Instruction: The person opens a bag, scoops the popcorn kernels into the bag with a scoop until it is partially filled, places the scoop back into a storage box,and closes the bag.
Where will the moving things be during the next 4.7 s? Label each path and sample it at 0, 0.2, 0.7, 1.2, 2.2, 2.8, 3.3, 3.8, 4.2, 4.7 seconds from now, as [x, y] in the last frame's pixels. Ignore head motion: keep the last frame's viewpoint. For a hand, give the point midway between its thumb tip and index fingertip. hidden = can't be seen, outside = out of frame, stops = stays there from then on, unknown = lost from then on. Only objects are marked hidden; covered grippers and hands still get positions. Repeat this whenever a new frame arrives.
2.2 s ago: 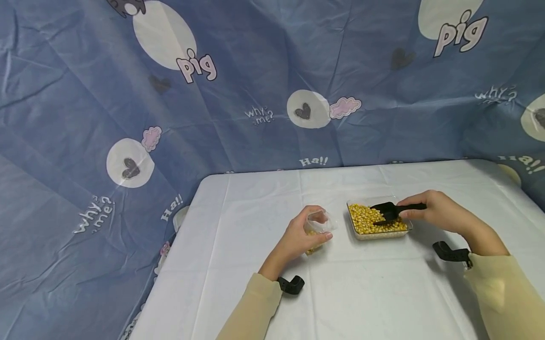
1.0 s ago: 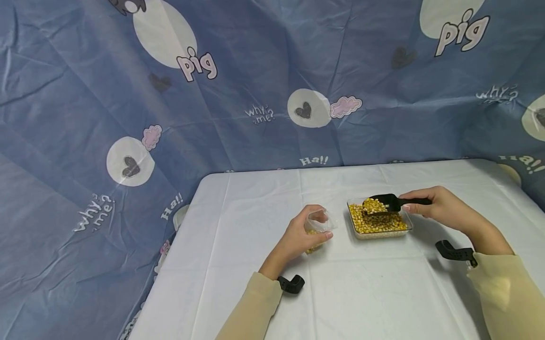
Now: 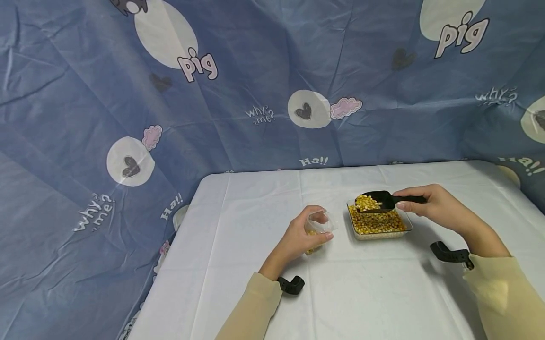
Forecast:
black plastic scoop: [383, 201] [381, 200] [373, 202] [362, 207] [351, 215] [343, 219] [342, 220] [340, 221] [337, 222] [332, 220]
right hand: [389, 200] [387, 200] [379, 200] [369, 205] [354, 213] [348, 218] [347, 218] [344, 220] [343, 222] [339, 220]

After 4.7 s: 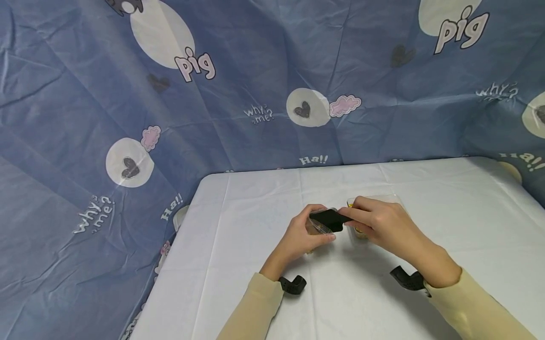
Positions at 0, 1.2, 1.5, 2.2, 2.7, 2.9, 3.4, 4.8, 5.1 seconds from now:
black plastic scoop: [332, 219] [336, 209] [344, 202] [363, 194] [369, 197] [373, 199] [379, 205] [401, 207] [403, 211]
right hand: [339, 219] [342, 210] [353, 203] [371, 197] [375, 199] [378, 199] [382, 204] [404, 206] [406, 211]

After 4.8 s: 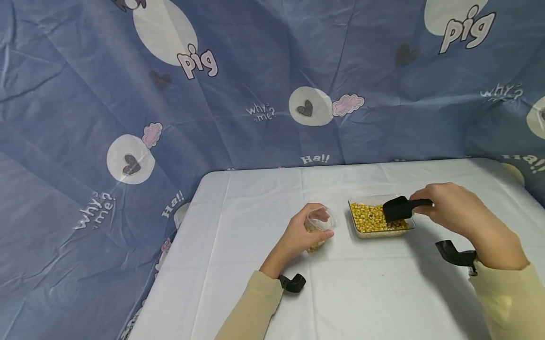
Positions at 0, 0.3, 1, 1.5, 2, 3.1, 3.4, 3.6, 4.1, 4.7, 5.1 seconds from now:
black plastic scoop: [403, 208] [406, 212] [395, 216] [391, 215] [388, 215] [391, 205] [391, 202] [391, 201] [391, 200] [387, 199] [381, 199]
right hand: [406, 207] [408, 211] [395, 217] [389, 215] [387, 215] [394, 204] [396, 202] [397, 201] [396, 200] [392, 199] [386, 198]

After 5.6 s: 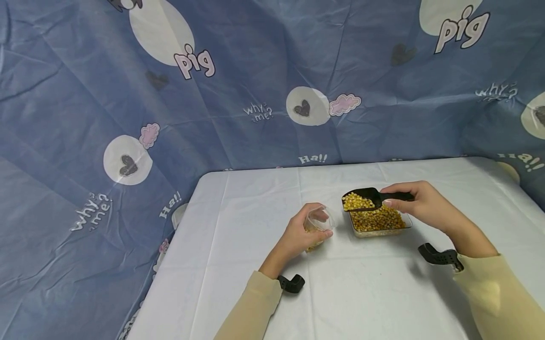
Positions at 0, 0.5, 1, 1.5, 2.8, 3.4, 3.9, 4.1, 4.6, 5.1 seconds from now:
black plastic scoop: [371, 198] [365, 200] [357, 205] [347, 212] [334, 214] [334, 215] [335, 215] [337, 214] [344, 209] [339, 217]
right hand: [376, 197] [370, 199] [362, 204] [352, 211] [338, 216] [338, 218] [340, 217] [342, 217] [351, 211] [345, 218]

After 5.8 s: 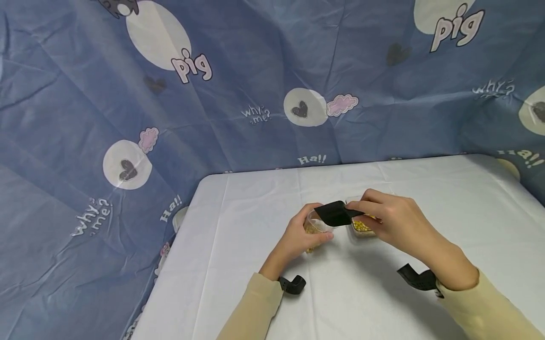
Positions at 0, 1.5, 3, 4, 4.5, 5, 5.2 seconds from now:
black plastic scoop: [339, 213] [376, 203] [400, 209] [400, 212] [391, 214] [384, 215] [382, 215]
right hand: [347, 214] [378, 202] [404, 209] [401, 212] [391, 215] [383, 216] [381, 216]

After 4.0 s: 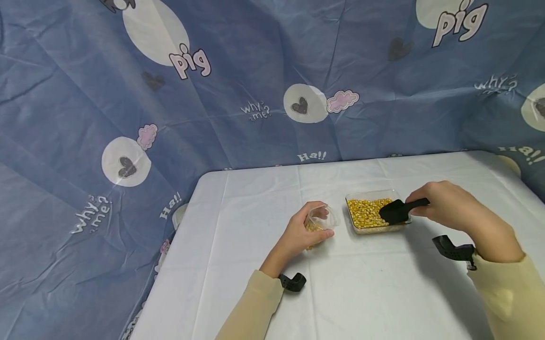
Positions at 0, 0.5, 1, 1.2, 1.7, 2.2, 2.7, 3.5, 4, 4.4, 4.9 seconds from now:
black plastic scoop: [400, 210] [391, 212] [383, 213] [382, 212] [385, 210] [385, 205] [385, 202] [384, 197] [383, 196] [381, 195] [376, 194]
right hand: [401, 210] [391, 213] [383, 213] [381, 213] [385, 210] [387, 204] [388, 202] [388, 197] [387, 195] [385, 194] [382, 194]

